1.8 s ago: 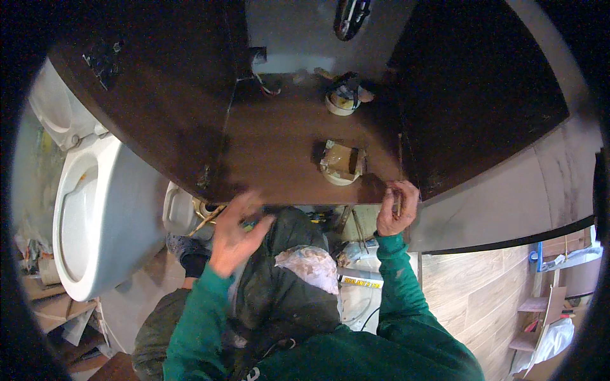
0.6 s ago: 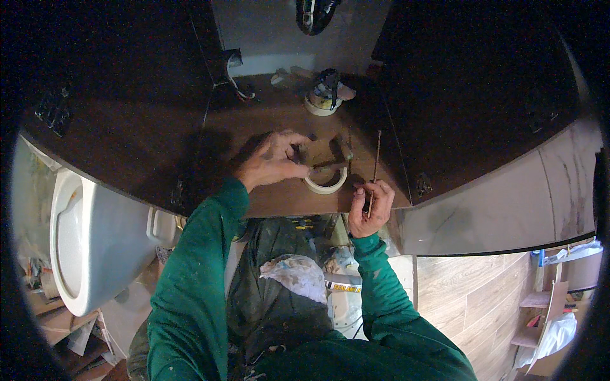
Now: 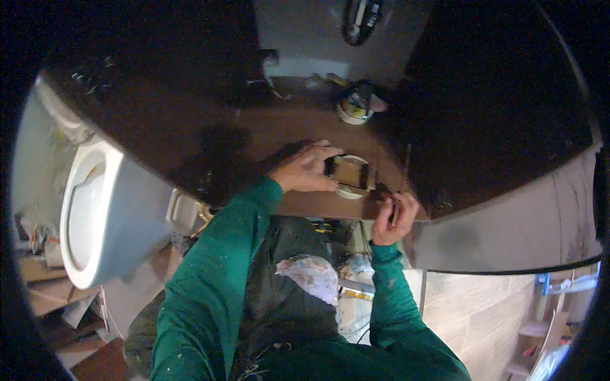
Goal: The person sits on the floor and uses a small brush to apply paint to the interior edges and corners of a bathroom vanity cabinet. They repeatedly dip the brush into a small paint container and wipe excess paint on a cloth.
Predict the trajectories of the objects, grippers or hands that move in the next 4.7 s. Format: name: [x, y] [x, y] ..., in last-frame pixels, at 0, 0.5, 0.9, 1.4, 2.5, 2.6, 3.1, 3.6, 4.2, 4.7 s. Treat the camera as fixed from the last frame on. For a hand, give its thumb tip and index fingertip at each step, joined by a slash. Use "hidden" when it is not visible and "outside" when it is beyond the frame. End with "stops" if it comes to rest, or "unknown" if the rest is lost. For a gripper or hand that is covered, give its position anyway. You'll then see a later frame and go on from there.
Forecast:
thin wooden-handled paintbrush: [404, 184] [307, 177] [273, 110] [271, 97] [270, 95] [270, 96] [272, 96] stops
left hand: [332, 188]/[338, 152] [197, 265]/[193, 245] [192, 268]/[186, 270] [199, 270]/[191, 277] stops
right hand: [388, 201]/[394, 194] [318, 192]/[310, 178] [271, 112]/[271, 106] [265, 97]/[271, 97] [263, 95]/[270, 93] [262, 95]/[269, 92] [266, 94]/[273, 93] [264, 96]/[272, 92] [263, 97]/[270, 96] [269, 98]/[277, 95]

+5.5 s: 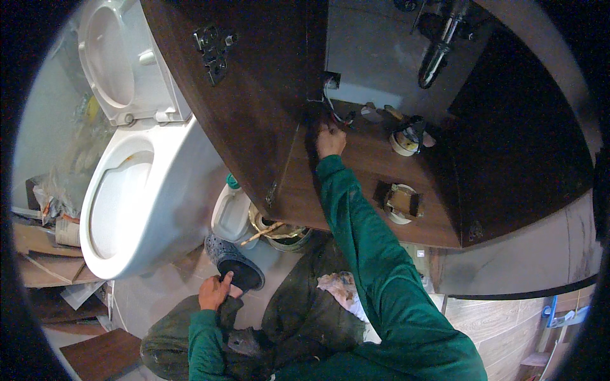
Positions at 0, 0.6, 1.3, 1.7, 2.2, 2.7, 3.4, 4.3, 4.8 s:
thin wooden-handled paintbrush: [327, 122] [336, 135] [439, 203] [441, 200] [444, 201] [453, 208] [339, 171] [319, 134] [318, 132]
right hand: [321, 123]/[326, 125] [335, 131]/[331, 128] [450, 205]/[443, 202] [448, 201]/[441, 199] [455, 204]/[447, 201] [467, 209]/[459, 206] [349, 171]/[344, 162] [322, 134]/[324, 132] [321, 133]/[323, 131]

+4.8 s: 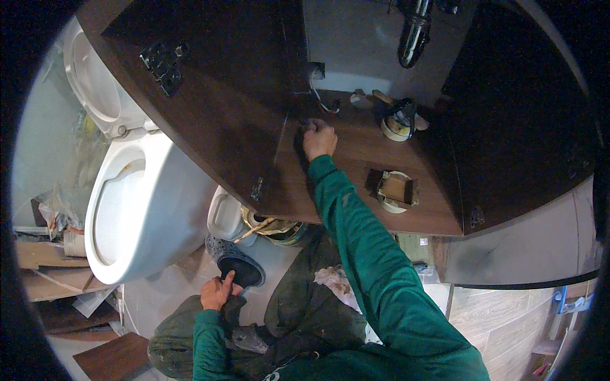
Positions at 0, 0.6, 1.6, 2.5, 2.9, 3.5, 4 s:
thin wooden-handled paintbrush: [307, 124] [309, 127] [312, 130] [312, 138] [314, 134] outside hidden
right hand: [310, 125]/[313, 122] [313, 125]/[315, 125] [313, 128]/[317, 129] [312, 137]/[314, 139] [315, 133]/[319, 135] outside/[334, 380] unknown

